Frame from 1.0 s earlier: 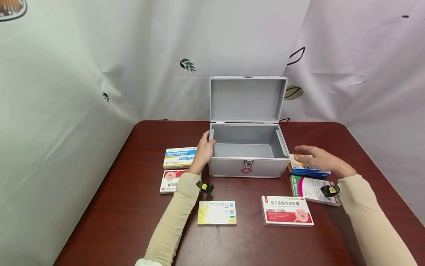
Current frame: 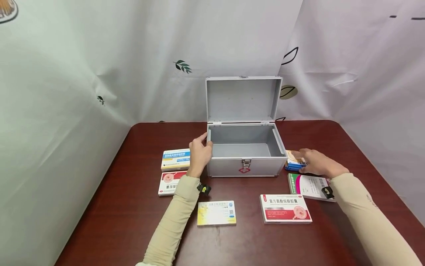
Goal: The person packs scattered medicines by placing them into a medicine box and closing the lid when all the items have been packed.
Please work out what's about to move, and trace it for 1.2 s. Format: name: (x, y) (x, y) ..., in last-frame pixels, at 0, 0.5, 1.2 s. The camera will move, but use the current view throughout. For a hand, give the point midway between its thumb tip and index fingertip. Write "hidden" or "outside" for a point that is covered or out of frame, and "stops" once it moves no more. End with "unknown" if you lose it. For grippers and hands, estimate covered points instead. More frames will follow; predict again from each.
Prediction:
blue, white and orange medicine carton: (304, 160) (308, 144) (264, 136)
right hand: (295, 163) (299, 135) (255, 126)

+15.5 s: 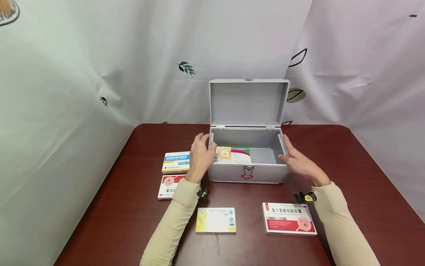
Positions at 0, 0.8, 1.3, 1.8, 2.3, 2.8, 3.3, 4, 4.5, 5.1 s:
red and white medicine carton: (289, 219) (290, 219) (288, 222) (278, 221) (279, 217) (272, 203) (263, 187) (261, 150) (264, 150) (266, 152)
left hand: (209, 138) (295, 230) (286, 229) (278, 232) (277, 224) (275, 211) (265, 184) (262, 140) (268, 142) (270, 144)

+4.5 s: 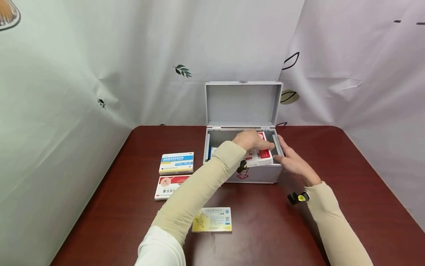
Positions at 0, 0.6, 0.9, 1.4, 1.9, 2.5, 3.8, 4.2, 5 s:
red and white medicine carton: (259, 150) (261, 152) (261, 153) (261, 154) (261, 157) (261, 161) (260, 162) (260, 161) (257, 158)
left hand: (262, 142) (264, 144) (266, 148) (265, 148) (263, 154) (263, 162) (262, 163) (261, 160) (264, 151)

